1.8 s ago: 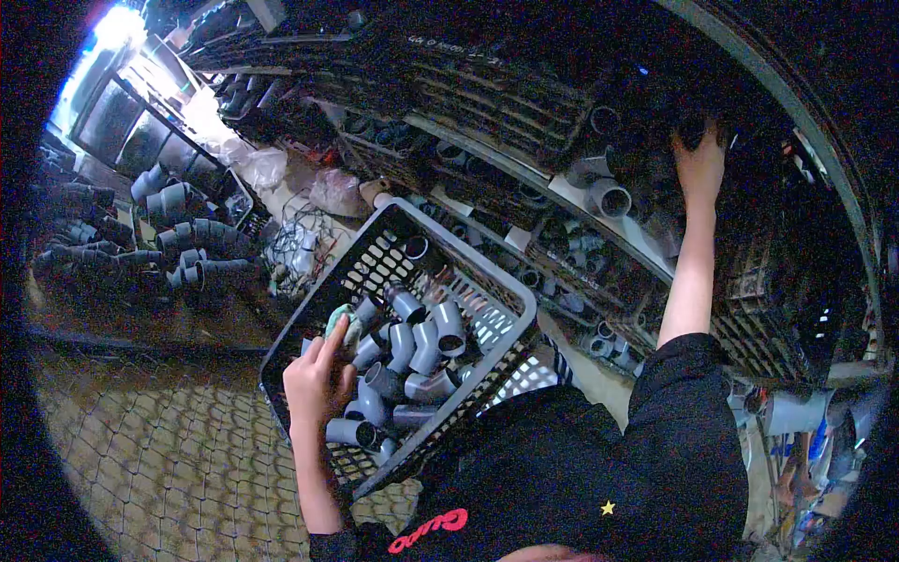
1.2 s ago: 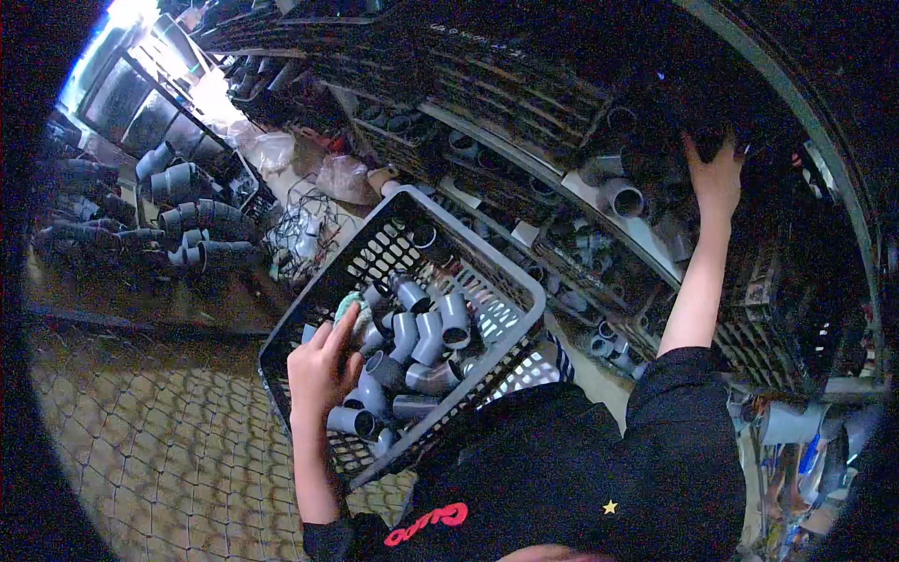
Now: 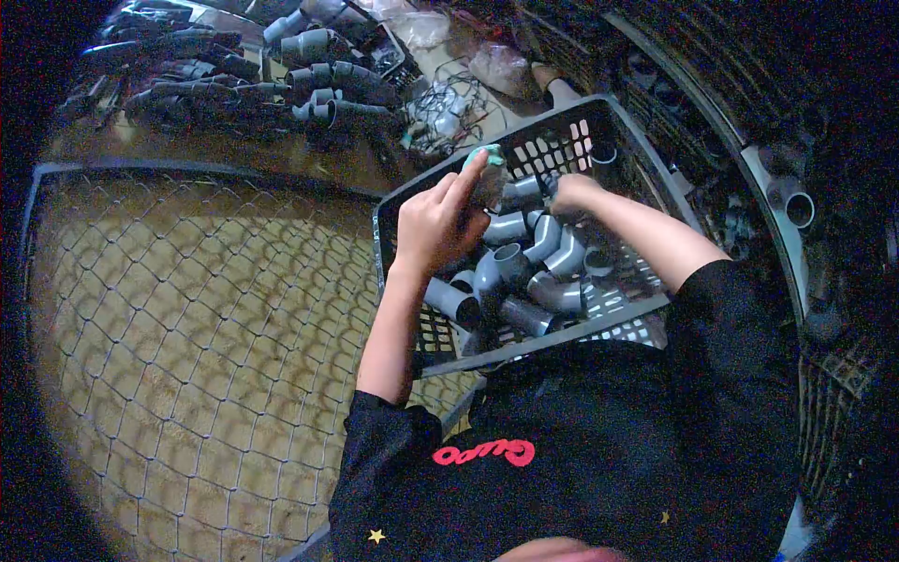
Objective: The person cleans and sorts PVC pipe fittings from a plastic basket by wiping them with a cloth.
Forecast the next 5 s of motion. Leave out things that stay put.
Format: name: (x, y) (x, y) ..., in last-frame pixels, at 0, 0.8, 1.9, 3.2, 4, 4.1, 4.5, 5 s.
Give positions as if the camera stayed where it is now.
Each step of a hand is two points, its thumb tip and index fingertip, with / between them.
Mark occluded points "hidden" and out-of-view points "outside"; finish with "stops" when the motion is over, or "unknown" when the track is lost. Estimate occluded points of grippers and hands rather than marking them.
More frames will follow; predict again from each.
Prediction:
green cloth: (487, 174) (440, 159) (506, 184) (479, 177) (505, 186) (461, 154) (455, 158) (507, 183)
grey straight PVC coupling: (553, 192) (487, 165) (495, 153) (492, 170) (486, 165) (504, 165) (501, 154) (487, 166)
left hand: (481, 215)/(484, 152) (460, 206)/(446, 149) (496, 234)/(518, 181) (482, 225)/(492, 173) (499, 229)/(514, 177) (474, 203)/(471, 147) (471, 203)/(468, 147) (496, 230)/(518, 180)
right hand: (552, 215)/(563, 201) (476, 112)/(450, 152) (485, 125)/(490, 159) (473, 141)/(480, 171) (478, 137)/(481, 170) (482, 130)/(481, 164) (486, 123)/(483, 147) (477, 134)/(475, 157)

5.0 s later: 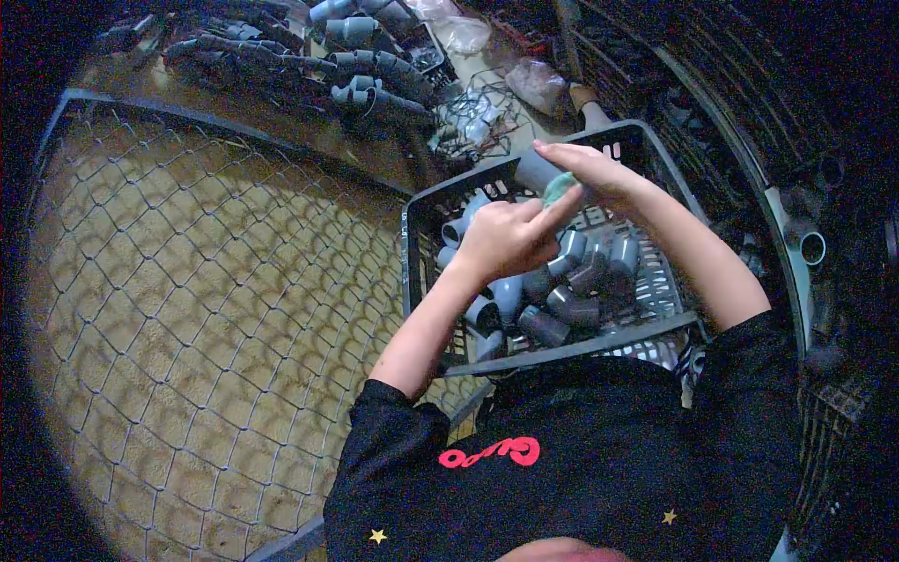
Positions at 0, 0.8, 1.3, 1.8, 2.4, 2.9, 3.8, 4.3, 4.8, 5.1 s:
green cloth: (559, 190) (526, 161) (544, 186) (564, 191) (560, 186) (534, 164) (562, 195) (531, 165) (571, 200) (547, 182)
grey straight PVC coupling: (542, 171) (565, 179) (560, 182) (546, 175) (550, 167) (568, 182) (555, 177) (570, 186) (562, 178) (569, 184)
left hand: (541, 233)/(572, 188) (523, 210)/(540, 154) (537, 232)/(560, 179) (541, 236)/(580, 194) (551, 232)/(581, 187) (533, 209)/(550, 159) (543, 237)/(579, 194) (531, 208)/(547, 157) (549, 242)/(590, 209) (542, 231)/(568, 181)
right hand: (538, 139)/(527, 161) (538, 136)/(527, 170) (544, 143)/(531, 174) (537, 140)/(529, 175) (540, 135)/(535, 167) (552, 119)/(520, 169) (539, 140)/(536, 175) (542, 141)/(539, 177) (554, 139)/(552, 171) (543, 136)/(530, 176)

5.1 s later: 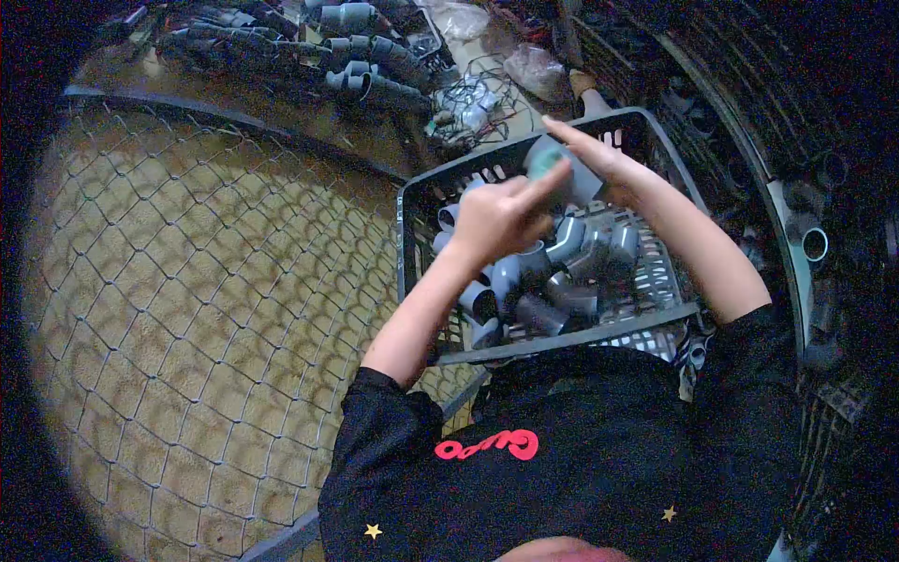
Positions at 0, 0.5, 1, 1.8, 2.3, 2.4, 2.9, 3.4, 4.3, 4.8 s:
green cloth: (546, 167) (569, 184) (526, 148) (554, 181) (484, 141) (462, 139) (531, 192) (495, 177) (532, 181) (475, 202)
grey straight PVC coupling: (569, 170) (552, 166) (565, 164) (545, 165) (565, 163) (562, 165) (541, 159) (543, 168) (540, 129) (521, 125)
left hand: (541, 217)/(568, 166) (547, 225)/(585, 186) (526, 203)/(547, 149) (547, 225)/(577, 186) (497, 171)/(474, 113) (476, 165)/(434, 113) (523, 192)/(536, 180) (478, 163)/(502, 174) (539, 196)/(524, 178) (445, 195)/(487, 180)
right hand: (543, 121)/(529, 161) (541, 133)/(540, 167) (544, 118)/(537, 160) (549, 136)/(541, 158) (542, 118)/(531, 156) (540, 119)/(541, 158) (536, 127)/(552, 132) (520, 172)/(509, 131) (541, 92)/(538, 115) (549, 97)/(521, 99)

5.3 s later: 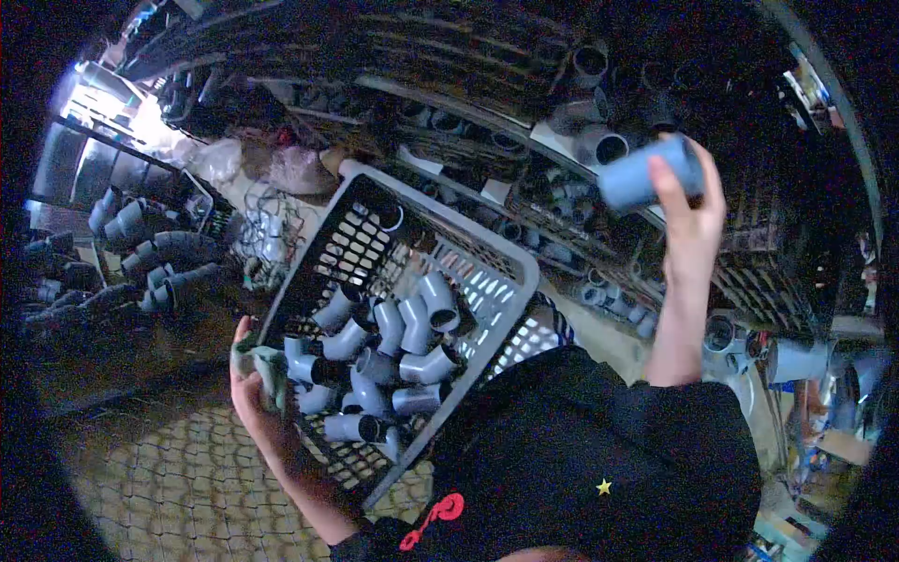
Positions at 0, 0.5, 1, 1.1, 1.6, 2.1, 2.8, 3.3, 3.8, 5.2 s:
green cloth: (264, 368) (272, 373) (260, 354) (259, 349) (225, 337) (243, 337) (258, 320) (302, 307) (287, 308) (303, 308)
grey straight PVC coupling: (392, 221) (392, 221) (392, 221) (392, 221) (392, 221) (283, 280) (302, 300) (283, 291) (305, 276) (289, 294)
left hand: (248, 367)/(238, 320) (263, 359)/(243, 320) (252, 358)/(242, 322) (252, 351)/(231, 323) (228, 349)/(198, 331) (254, 342)/(231, 325) (284, 340)/(254, 310) (318, 338)/(300, 305) (299, 349)/(270, 303) (303, 339)/(295, 302)
right hand: (650, 158)/(667, 139) (628, 177)/(661, 161) (666, 167)/(725, 158) (713, 164)/(745, 157) (336, 242)/(355, 213) (306, 265)/(299, 246) (264, 267)/(276, 283) (267, 258)/(278, 278) (280, 247)/(300, 274) (273, 264)/(292, 292)

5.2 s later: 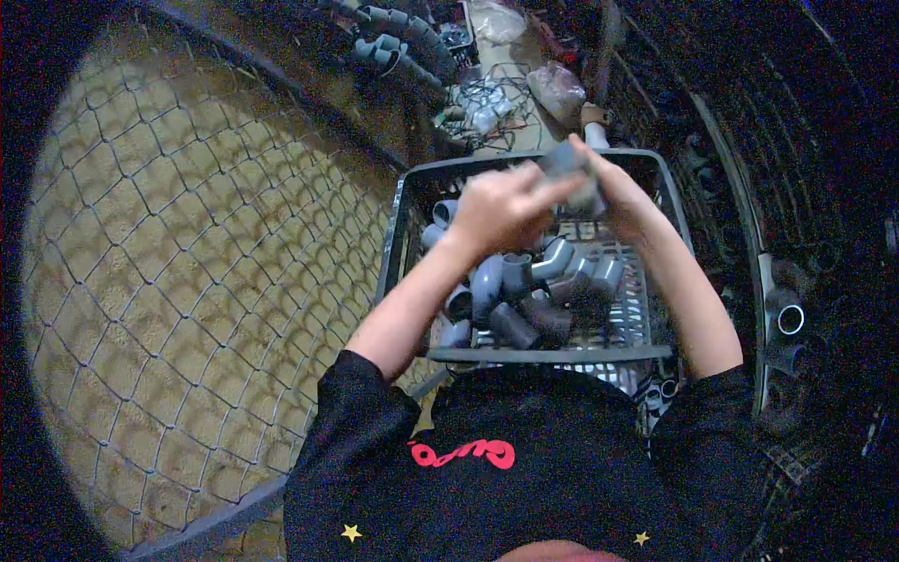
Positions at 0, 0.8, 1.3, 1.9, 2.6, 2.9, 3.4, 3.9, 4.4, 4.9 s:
green cloth: (576, 188) (560, 169) (578, 199) (590, 219) (571, 185) (584, 218) (535, 153) (581, 208) (545, 167) (581, 217)
grey straight PVC coupling: (569, 169) (582, 193) (566, 175) (579, 178) (577, 177) (580, 174) (581, 188) (573, 177) (581, 183) (572, 175)
left hand: (543, 204)/(580, 179) (540, 206)/(573, 170) (554, 218)/(587, 192) (561, 242)/(608, 216) (544, 214)/(583, 179) (555, 237)/(602, 217) (532, 197)/(552, 144) (560, 239)/(598, 215) (536, 206)/(564, 159) (559, 238)/(604, 224)

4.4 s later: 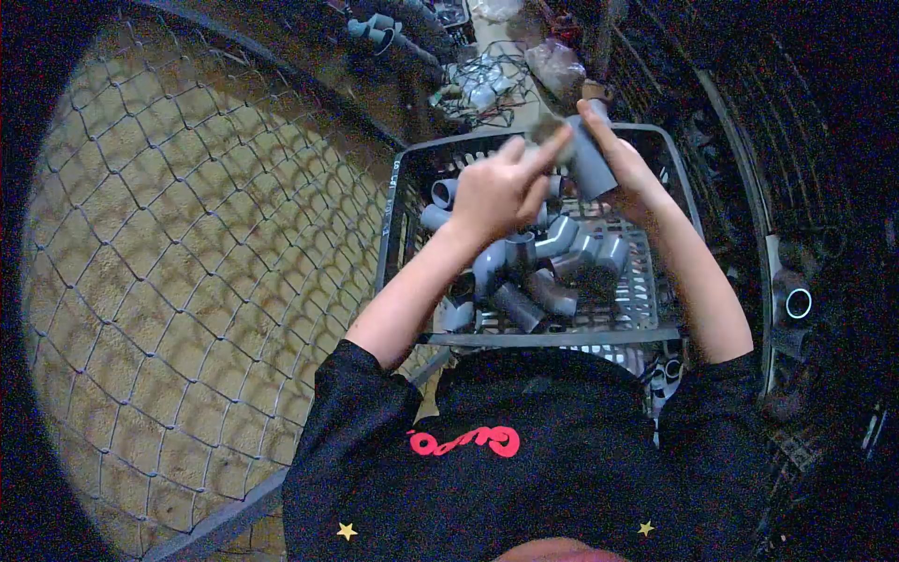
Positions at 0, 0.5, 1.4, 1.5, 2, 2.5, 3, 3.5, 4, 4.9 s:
green cloth: (551, 140) (590, 193) (597, 244) (588, 235) (589, 234) (593, 240) (600, 238) (570, 169) (570, 155) (609, 190)
grey straight PVC coupling: (589, 157) (579, 149) (842, 292) (852, 331) (864, 380) (858, 385) hidden hidden hidden hidden
grey PVC elbow: (608, 261) (608, 261) (608, 261) (608, 261) (608, 261) (608, 261) (608, 261) (608, 261) (620, 278) (601, 161)
left hand: (541, 181)/(570, 132) (567, 215)/(614, 200) (571, 266)/(615, 248) (569, 253)/(595, 234) (563, 253)/(603, 237) (562, 261)/(607, 246) (567, 258)/(613, 243) (545, 209)/(583, 165) (554, 189)/(566, 142) (573, 224)/(614, 169)
right hand: (583, 108)/(560, 138) (585, 99)/(549, 131) (862, 278)/(860, 258) (871, 326)/(871, 325) (852, 379)/(876, 378) (846, 382)/(862, 393) (846, 370)/(854, 384) (724, 177)/(737, 182) (611, 282)/(610, 261) (592, 170)/(601, 107)

